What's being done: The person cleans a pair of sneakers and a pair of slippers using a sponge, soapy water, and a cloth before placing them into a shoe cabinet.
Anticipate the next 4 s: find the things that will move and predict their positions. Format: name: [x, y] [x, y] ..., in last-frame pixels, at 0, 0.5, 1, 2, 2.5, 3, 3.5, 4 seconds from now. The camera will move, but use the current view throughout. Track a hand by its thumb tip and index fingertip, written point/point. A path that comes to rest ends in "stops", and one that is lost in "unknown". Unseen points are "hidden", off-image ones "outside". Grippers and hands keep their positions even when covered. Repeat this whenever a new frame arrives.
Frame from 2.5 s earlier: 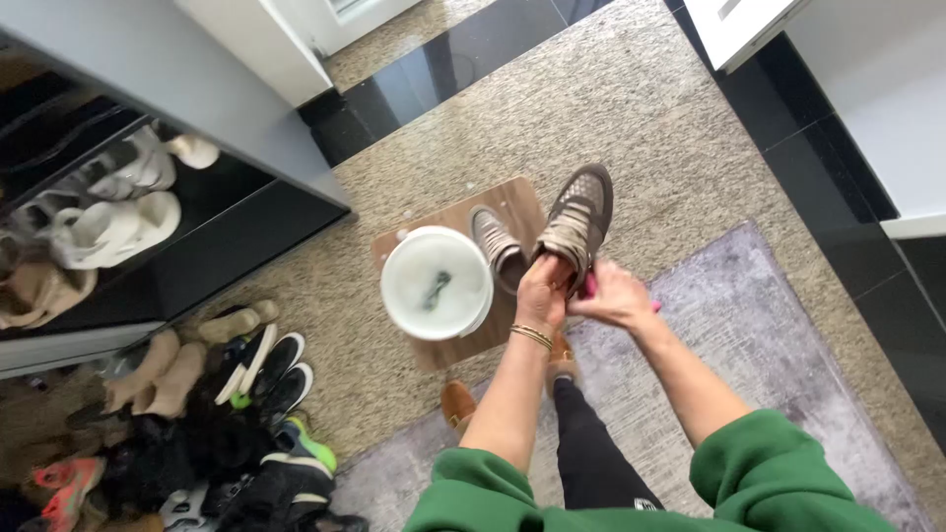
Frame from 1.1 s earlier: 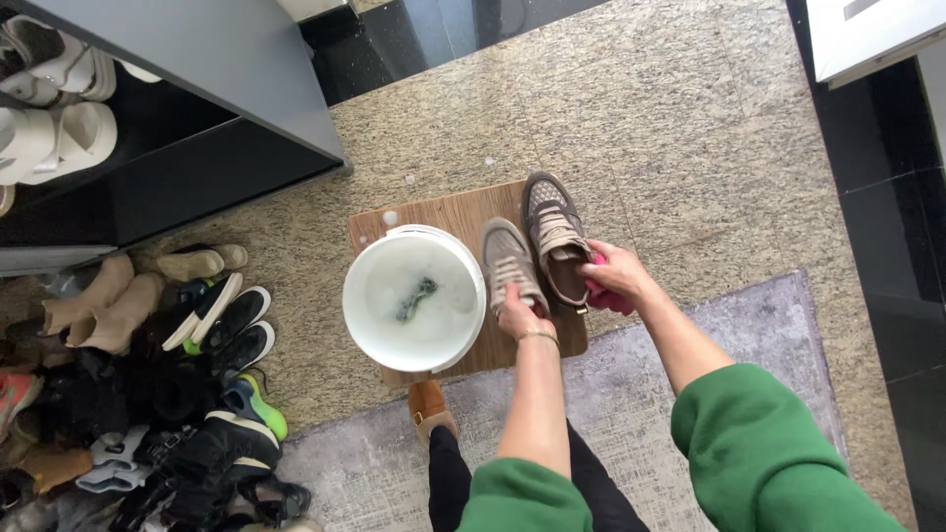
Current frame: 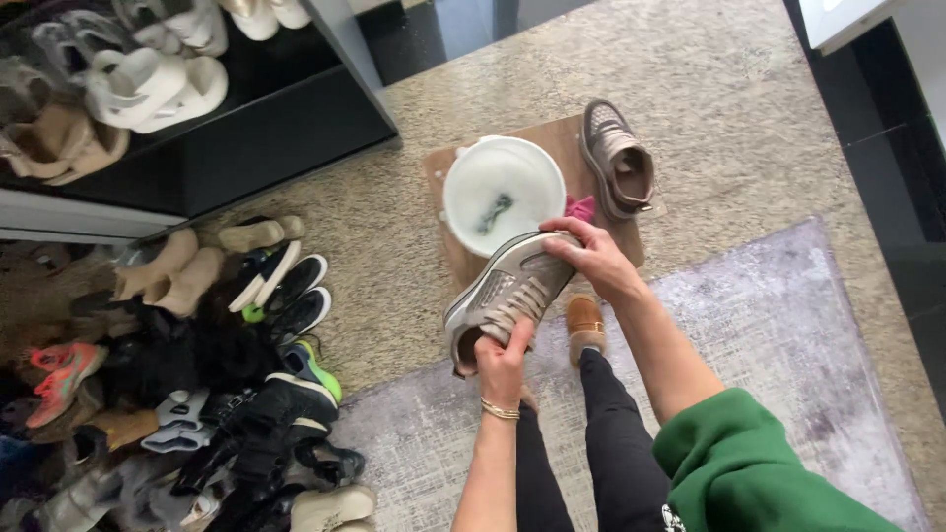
brown quilted sneaker: [510, 296] [432, 301] [414, 257] [421, 267] [436, 262] [450, 250] [448, 241] [426, 240]
green sponge: [497, 211] [497, 211] [502, 205] [513, 192] [492, 192] [467, 204] [485, 174] [442, 201]
left hand: [527, 325]/[528, 328] [441, 302]/[468, 295] [444, 254]/[453, 255] [484, 260]/[485, 249] [486, 245]/[485, 236] [501, 253]/[503, 237] [491, 251]/[487, 238] [479, 247]/[480, 231]
right hand: [543, 248]/[541, 228] [497, 206]/[495, 205] [485, 230]/[482, 219] [500, 182]/[500, 181] [483, 196]/[482, 181] [468, 209]/[471, 183] [481, 181]/[476, 166] [452, 208]/[446, 182]

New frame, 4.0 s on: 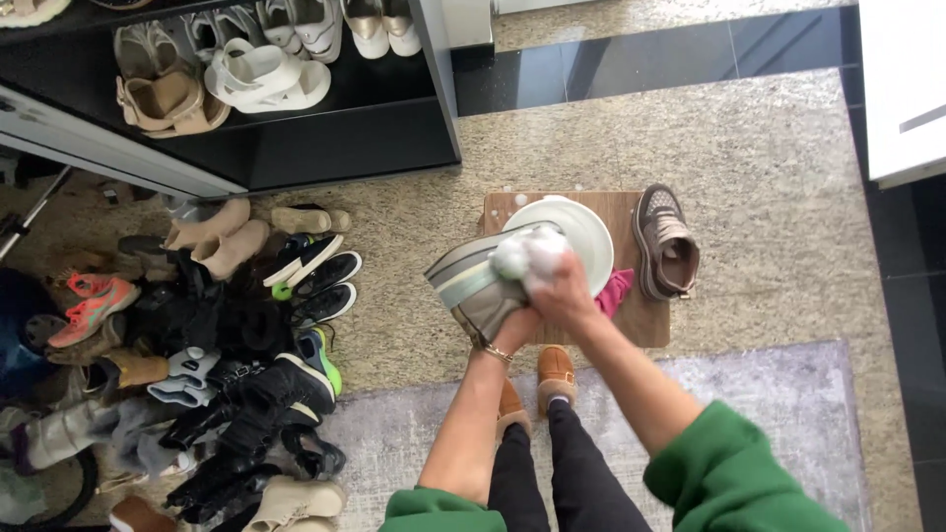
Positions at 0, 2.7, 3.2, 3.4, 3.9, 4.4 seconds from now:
brown quilted sneaker: [482, 284] [500, 281] [491, 272] [493, 267] [481, 270] [470, 267]
green sponge: [513, 259] [499, 248] [522, 244] [508, 233] [531, 238] [504, 237]
left hand: [531, 304]/[535, 289] [550, 302]/[554, 281] [518, 281]/[542, 270] [537, 297]/[544, 275] [502, 289]/[525, 272] [509, 297]/[521, 271]
right hand: [522, 268]/[522, 243] [492, 264]/[489, 236] [513, 265]/[507, 238] [502, 258]/[491, 230] [532, 256]/[518, 234] [513, 256]/[501, 231]

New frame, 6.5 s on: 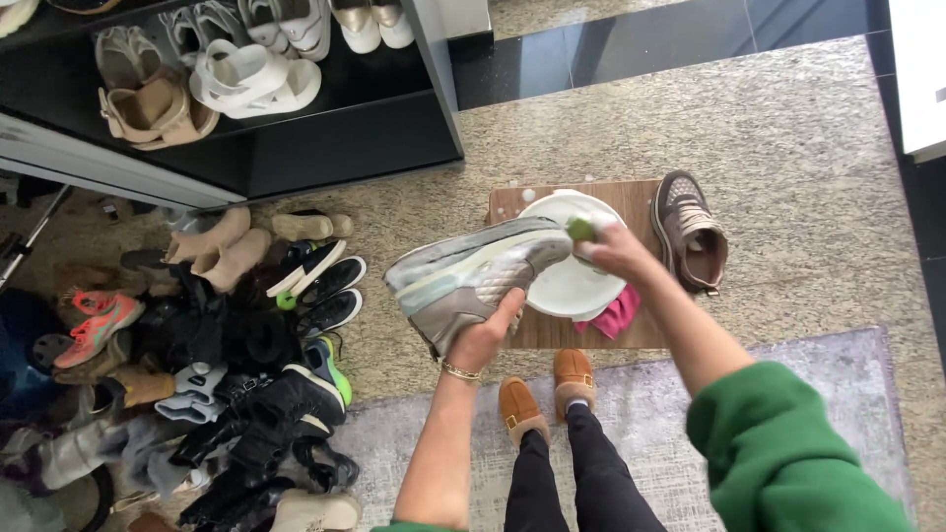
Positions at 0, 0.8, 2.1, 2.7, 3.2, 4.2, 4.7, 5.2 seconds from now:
brown quilted sneaker: [473, 281] [482, 285] [490, 304] [493, 305] [494, 304] [493, 302] [499, 291] [521, 282]
green sponge: [582, 232] hidden [542, 236] [549, 241] [576, 240] [545, 233] [549, 218] [595, 225]
left hand: [514, 301]/[514, 273] [485, 292]/[501, 285] [533, 303]/[541, 316] [540, 300]/[552, 318] [523, 303]/[526, 311] [507, 295]/[521, 287] [486, 275]/[519, 288] [461, 270]/[521, 266]
right hand: [570, 260]/[574, 251] [565, 260]/[563, 260] [539, 252]/[553, 249] [549, 247]/[557, 247] [565, 250]/[562, 234] [540, 232]/[540, 228] [550, 223]/[556, 221] [560, 247]/[585, 204]

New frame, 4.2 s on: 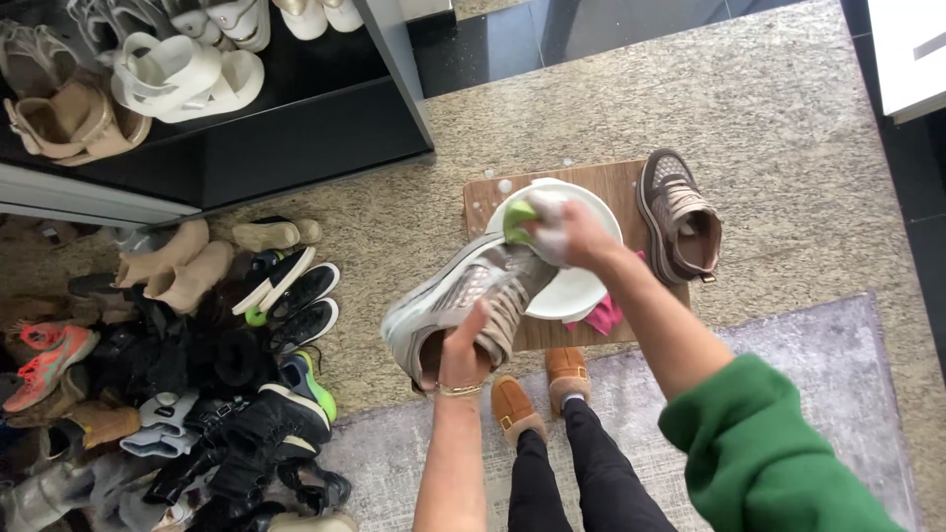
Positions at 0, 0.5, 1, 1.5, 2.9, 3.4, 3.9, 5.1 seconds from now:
brown quilted sneaker: [467, 306] [472, 293] [497, 279] [500, 278] [492, 283] [511, 289] [514, 294] [503, 304]
green sponge: [520, 220] [524, 203] [575, 208] [537, 225] [542, 229] [551, 224] [550, 252] [550, 242]
left hand: [481, 297]/[497, 285] [455, 277]/[494, 288] [428, 272]/[497, 260] [527, 285]/[516, 281] [485, 278]/[484, 274] [507, 277]/[500, 274] [519, 286]/[504, 280] [500, 295]/[490, 286]
right hand: [515, 220]/[515, 216] [526, 209]/[532, 207] [538, 235]/[563, 185] [535, 222]/[542, 189] [539, 235]/[540, 229] [541, 226]/[545, 234] [541, 259]/[545, 251] [542, 246]/[544, 242]

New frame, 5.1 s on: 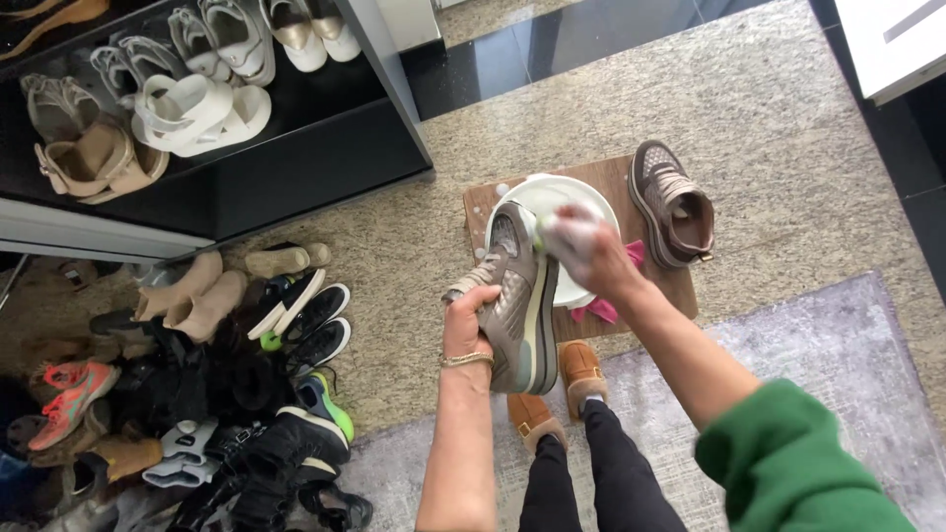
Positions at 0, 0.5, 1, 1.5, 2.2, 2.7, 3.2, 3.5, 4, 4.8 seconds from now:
brown quilted sneaker: [510, 293] [523, 290] [522, 284] [509, 272] [508, 283] [495, 276] [506, 282] [520, 283] [530, 286] [532, 283]
green sponge: [550, 233] [564, 234] [564, 245] [551, 257] [580, 235] [569, 229] [556, 222] [559, 220] stops
left hand: [507, 283]/[496, 278] [522, 282]/[515, 278] [521, 288]/[514, 284] [509, 277]/[500, 275] [483, 287]/[485, 280] [474, 276]/[484, 268] [503, 274]/[495, 273] [529, 276]/[519, 274] [531, 277]/[525, 277] [537, 268]/[527, 268]
right hand: [543, 239]/[545, 235] [563, 249]/[561, 243] [557, 257]/[558, 252] [549, 271]/[548, 267] [563, 249]/[569, 248] [550, 277]/[547, 274] [541, 243]/[546, 225] [545, 228]/[544, 225] [553, 234]/[549, 233] [552, 224]/[550, 225]

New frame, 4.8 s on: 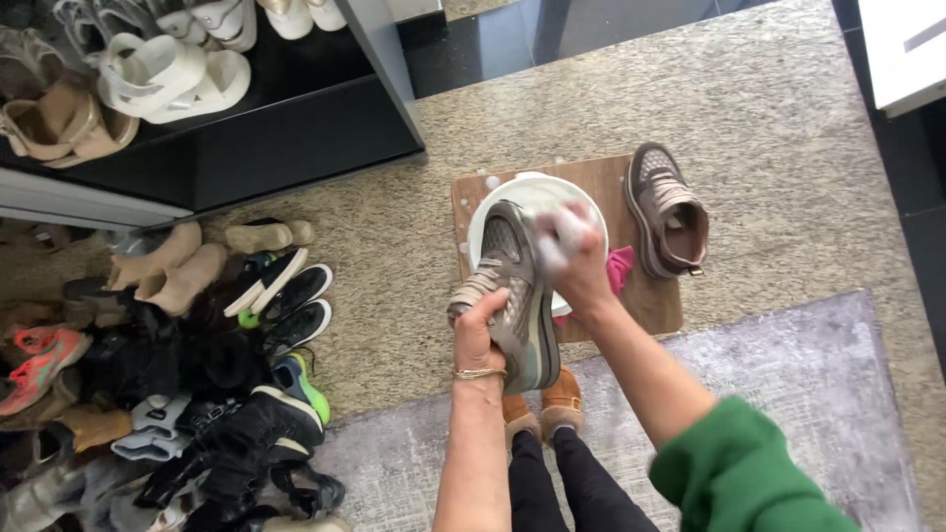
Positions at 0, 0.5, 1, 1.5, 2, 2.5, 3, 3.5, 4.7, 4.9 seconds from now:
brown quilted sneaker: [510, 291] [503, 287] [504, 256] [496, 272] [504, 281] [489, 268] [485, 269] [491, 271] [469, 253] [482, 224]
green sponge: [550, 229] [513, 251] [515, 300] [544, 264] [541, 260] [521, 243] [522, 281] [533, 294] [545, 254] [561, 242]
left hand: [516, 276]/[507, 273] [500, 256]/[507, 270] [453, 264]/[485, 249] [439, 274]/[478, 257] [447, 272]/[481, 256] [440, 256]/[478, 242] [434, 260]/[471, 243] [441, 264]/[474, 245] [417, 252]/[449, 230] [490, 256]/[482, 254]
right hand: [537, 229]/[534, 230] [511, 255]/[510, 255] [520, 303]/[520, 305] [544, 273]/[544, 276] [531, 270]/[534, 270] [521, 254]/[520, 251] [529, 294]/[519, 288] [544, 303]/[520, 293] [538, 281]/[536, 240] [541, 270]/[556, 228]

